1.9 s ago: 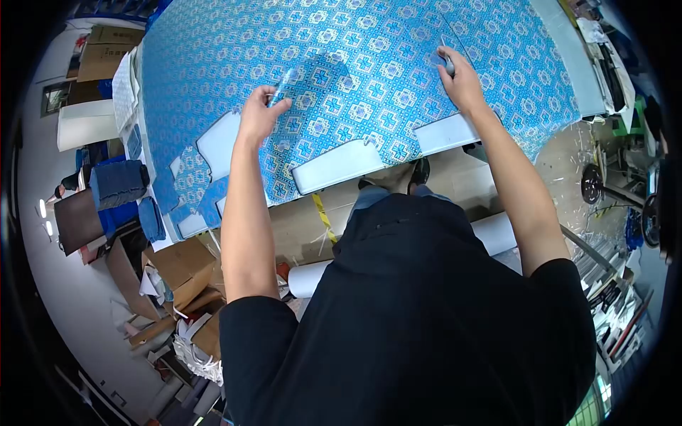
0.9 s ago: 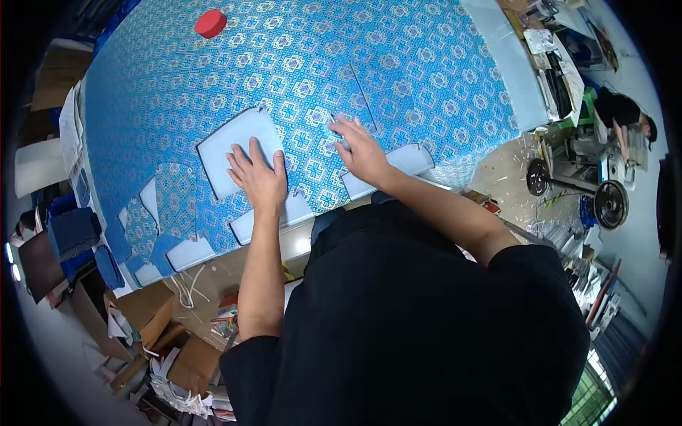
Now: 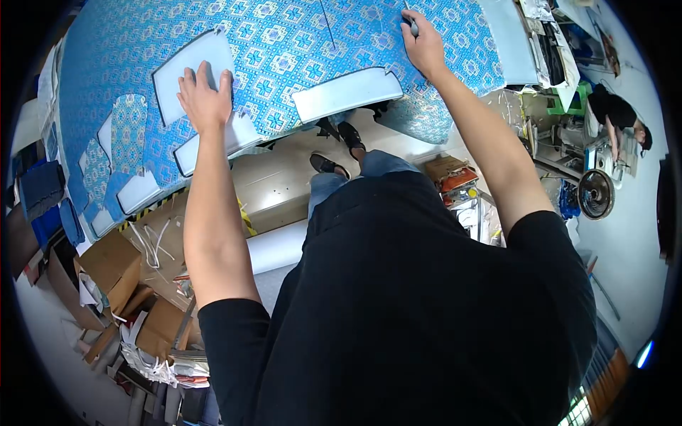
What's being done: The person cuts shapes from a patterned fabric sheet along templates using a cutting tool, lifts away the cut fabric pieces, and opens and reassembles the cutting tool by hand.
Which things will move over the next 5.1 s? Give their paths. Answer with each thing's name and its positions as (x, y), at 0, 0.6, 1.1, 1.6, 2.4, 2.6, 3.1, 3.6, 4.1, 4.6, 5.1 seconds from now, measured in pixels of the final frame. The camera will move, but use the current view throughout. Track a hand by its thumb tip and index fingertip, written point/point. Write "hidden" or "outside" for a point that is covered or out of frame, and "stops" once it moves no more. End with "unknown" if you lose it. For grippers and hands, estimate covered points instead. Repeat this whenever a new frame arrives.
grey utility knife: (411, 23) (412, 22) (416, 22) (404, 27) (388, 30) stops
left hand: (226, 74)/(201, 64) (223, 77)/(200, 66) (222, 78)/(202, 68) (261, 62)/(235, 46) (305, 65)/(286, 43) stops
right hand: (401, 25)/(404, 12) (403, 23)/(405, 11) (406, 23)/(406, 14) (385, 40)/(395, 29) (365, 51)/(377, 38) (365, 49)/(375, 37) unknown

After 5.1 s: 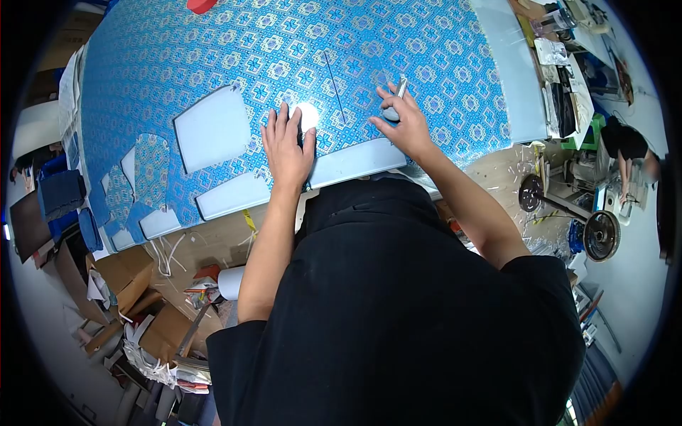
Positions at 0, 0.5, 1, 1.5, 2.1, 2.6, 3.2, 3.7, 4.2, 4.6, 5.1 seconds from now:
grey utility knife: (396, 101) (396, 101) (397, 100) (396, 102) (396, 101) (395, 101) (432, 119) (402, 114) (398, 113) stops

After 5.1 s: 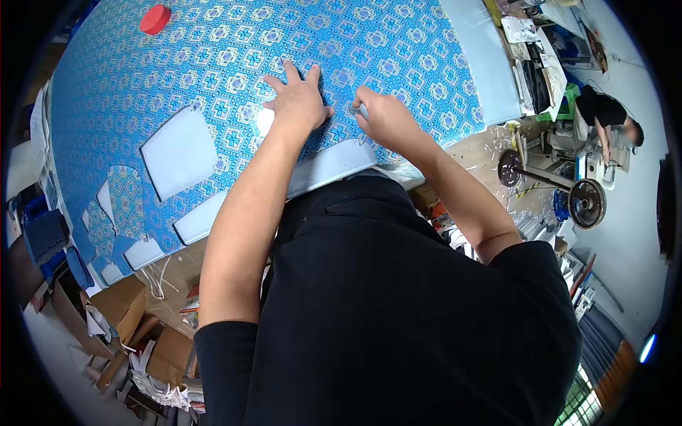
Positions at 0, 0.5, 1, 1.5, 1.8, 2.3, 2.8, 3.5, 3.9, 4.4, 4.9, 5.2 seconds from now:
grey utility knife: (360, 109) (362, 111) (365, 120) (366, 104) (364, 103) (360, 104) (369, 102) (371, 114) (368, 115) (365, 109) (367, 101) (361, 76)
left hand: (329, 112)/(316, 69) (328, 110)/(315, 68) (328, 110)/(315, 68) (327, 113)/(315, 69) (324, 112)/(315, 68) (324, 111)/(316, 68) (326, 111)/(318, 67) (339, 98)/(320, 62) stops
right hand: (358, 118)/(360, 107) (356, 118)/(363, 106) (355, 122)/(363, 114) (365, 110)/(365, 99) (366, 109)/(362, 98) (360, 109)/(357, 97) (366, 109)/(364, 101) (363, 114)/(374, 110) (360, 116)/(373, 112) (356, 111)/(370, 107) (360, 101)/(372, 97) (353, 79)/(361, 71)

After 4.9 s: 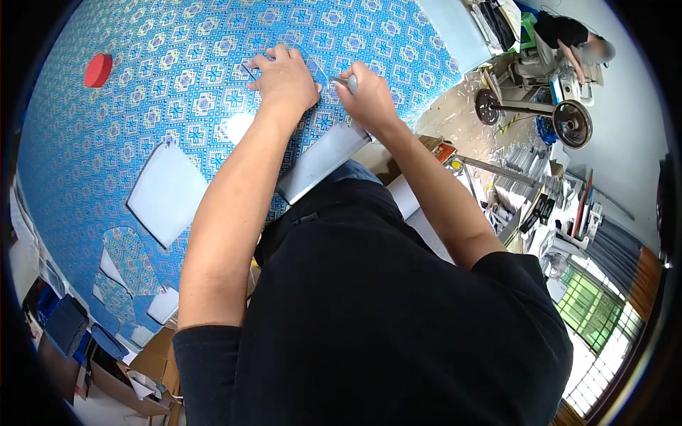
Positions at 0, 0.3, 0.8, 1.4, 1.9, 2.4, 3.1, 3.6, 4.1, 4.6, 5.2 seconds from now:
grey utility knife: (344, 82) (331, 59) (297, 26) (301, 22) (289, 23) (287, 28) (285, 35) (299, 19) (298, 34) (292, 35) (289, 33)
right hand: (337, 84)/(348, 77) (323, 64)/(329, 54) (290, 36)/(292, 24) (300, 29)/(292, 22) (291, 27)/(284, 25) (290, 31)/(283, 29) (286, 29)/(278, 27) (296, 27)/(290, 21) (290, 41)/(296, 32) (285, 40)/(291, 30) (282, 39)/(289, 28)

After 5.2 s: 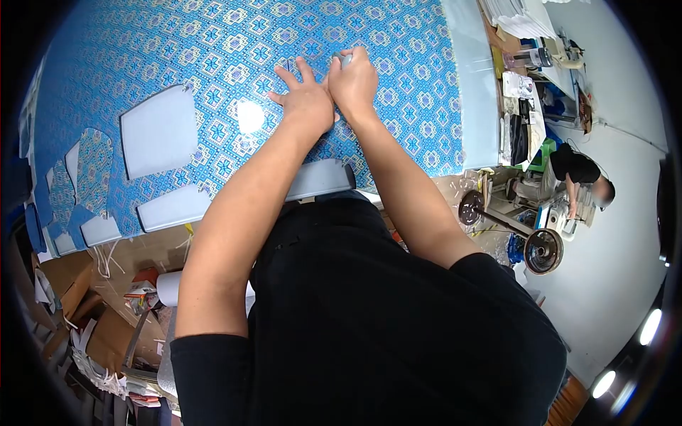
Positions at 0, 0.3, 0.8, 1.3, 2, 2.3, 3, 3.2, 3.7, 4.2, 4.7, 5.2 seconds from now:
grey utility knife: (343, 59) (347, 61) (346, 49) (338, 45) (235, 61) (240, 60) (381, 98) (370, 129) (362, 135) (361, 134) (360, 136) (350, 144)
left hand: (334, 113)/(334, 67) (332, 118)/(330, 70) (329, 119)/(309, 69) (330, 116)/(313, 66) (331, 117)/(310, 67) (331, 118)/(311, 68) (319, 122)/(289, 70) (312, 128)/(294, 71) stops
right hand: (335, 60)/(346, 54) (338, 63)/(348, 55) (344, 56)/(342, 47) (335, 52)/(333, 43) (234, 70)/(226, 65) (241, 69)/(234, 60) (373, 105)/(376, 102) (364, 138)/(359, 132) (367, 136)/(353, 135) (372, 137)/(358, 134) (366, 139)/(356, 135) (345, 147)/(346, 141)

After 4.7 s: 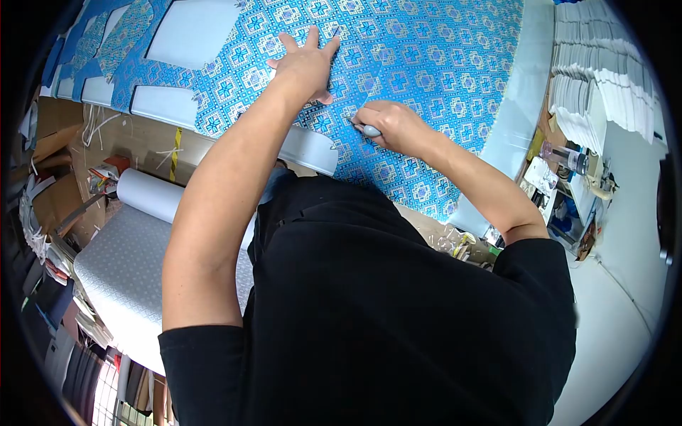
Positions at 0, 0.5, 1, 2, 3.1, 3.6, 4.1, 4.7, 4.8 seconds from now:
grey utility knife: (364, 128) (349, 129) (327, 121) (267, 92) (250, 95) (239, 96) (244, 84) (270, 37) (272, 33)
left hand: (323, 96)/(339, 40) (323, 98)/(338, 40) (314, 89)/(338, 39) (269, 64)/(318, 31) (276, 68)/(321, 36) (278, 72)/(321, 41) (276, 72)/(322, 42) (299, 37)/(322, 31) (305, 31)/(326, 30)
right hand: (369, 135)/(360, 124) (344, 130)/(347, 124) (322, 123)/(325, 115) (268, 100)/(265, 89) (244, 96)/(250, 90) (238, 90)/(246, 91) (241, 82)/(249, 85) (264, 39)/(275, 41) (265, 34)/(277, 37)

